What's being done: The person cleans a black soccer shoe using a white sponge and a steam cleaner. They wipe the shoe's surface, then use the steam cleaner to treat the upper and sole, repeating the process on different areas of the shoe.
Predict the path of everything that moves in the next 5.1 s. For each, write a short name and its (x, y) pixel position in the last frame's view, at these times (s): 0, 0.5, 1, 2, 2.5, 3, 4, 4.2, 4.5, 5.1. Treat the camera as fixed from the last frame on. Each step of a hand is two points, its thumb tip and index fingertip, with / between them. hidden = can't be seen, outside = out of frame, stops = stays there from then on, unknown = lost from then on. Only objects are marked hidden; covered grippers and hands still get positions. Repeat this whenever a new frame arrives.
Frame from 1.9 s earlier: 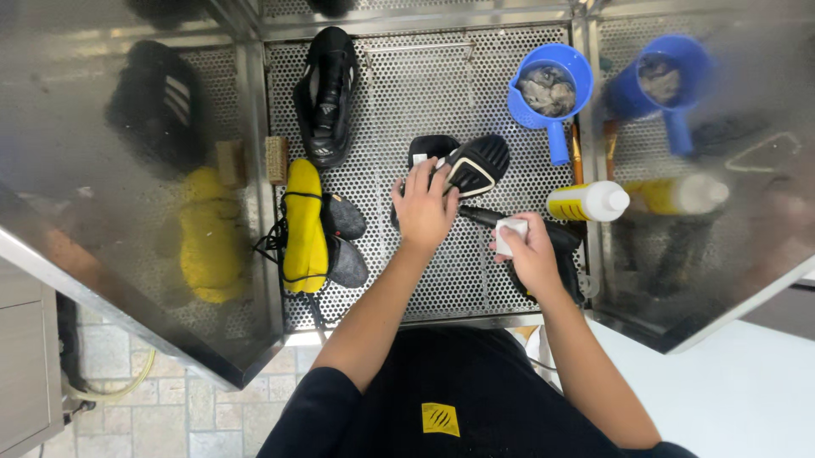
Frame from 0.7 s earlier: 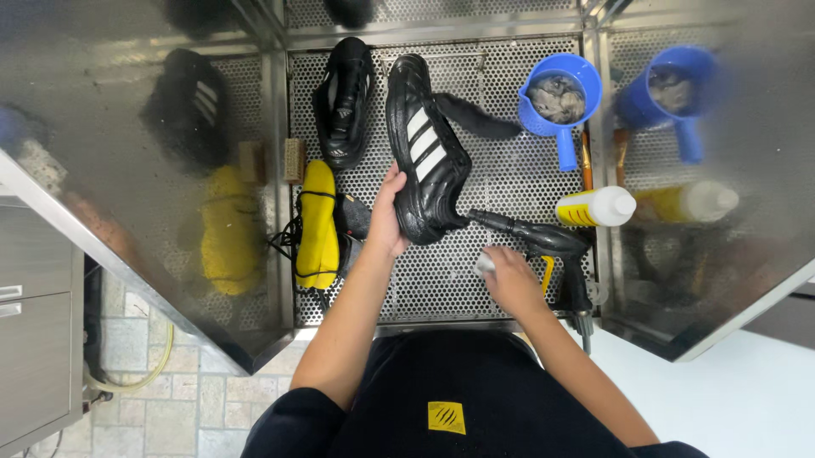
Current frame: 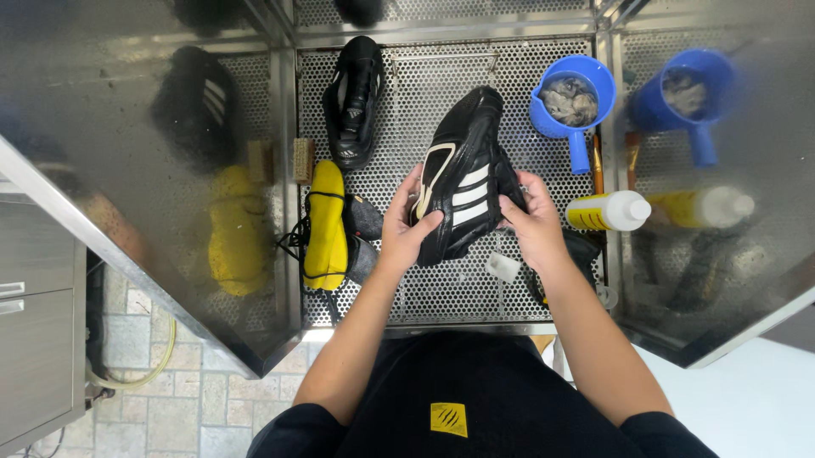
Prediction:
black soccer shoe with white stripes: (463, 178) (465, 174) (455, 189) (440, 174) (437, 174) (440, 173) (444, 175) (440, 175) (437, 177) (447, 210)
left hand: (441, 215)/(420, 167) (445, 214)/(422, 164) (421, 215)/(426, 175) (432, 218)/(404, 174) (430, 216)/(404, 174) (430, 216)/(404, 173) (432, 216)/(405, 175) (423, 211)/(407, 177) (407, 200)/(431, 190) (410, 218)/(438, 224)
right hand: (501, 200)/(507, 174) (502, 196)/(502, 168) (499, 189)/(520, 164) (470, 191)/(466, 188) (467, 196)/(463, 189) (466, 194)/(462, 190) (467, 204)/(466, 189) (465, 222)/(470, 185) (476, 218)/(498, 163) (526, 153)/(509, 161)

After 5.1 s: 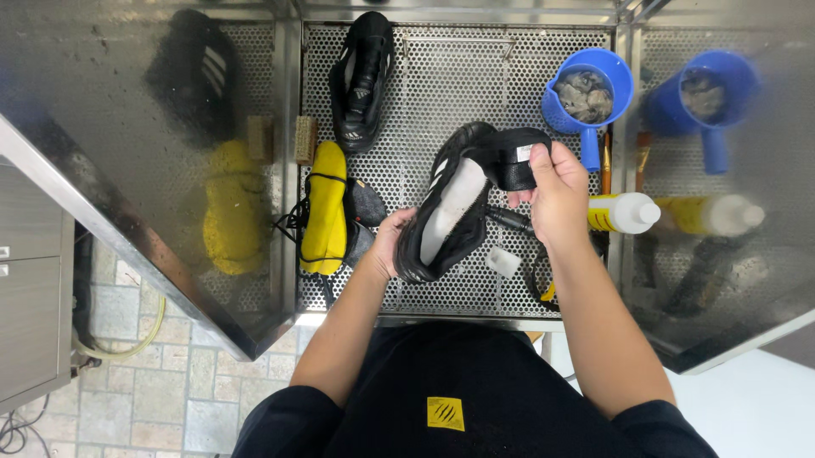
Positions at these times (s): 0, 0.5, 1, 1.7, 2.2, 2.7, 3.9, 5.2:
black soccer shoe with white stripes: (451, 201) (451, 197) (449, 192) (458, 184) (454, 174) (456, 179) (448, 158) (507, 153)
left hand: (412, 207)/(440, 215) (414, 202)/(418, 192) (436, 226)/(438, 201) (440, 220)/(452, 197) (448, 192)/(456, 170) (451, 204)/(442, 194) (419, 187)/(411, 178) (431, 207)/(414, 187)
right hand: (538, 147)/(519, 153) (489, 145)/(486, 158) (491, 155)/(493, 152) (488, 161)/(495, 140) (494, 154)/(492, 138) (470, 179)/(479, 144) (431, 238)/(477, 175) (502, 233)/(530, 223)

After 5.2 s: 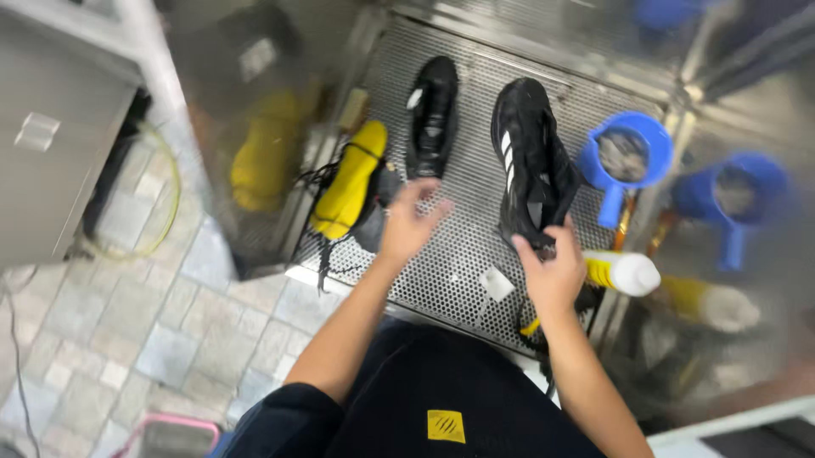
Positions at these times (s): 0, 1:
black soccer shoe with white stripes: (532, 163) (384, 158)
black soccer shoe with white stripes: (432, 117) (323, 255)
left hand: (450, 205)/(436, 185) (314, 290)/(295, 248)
right hand: (517, 240)/(545, 234) (380, 265)/(386, 238)

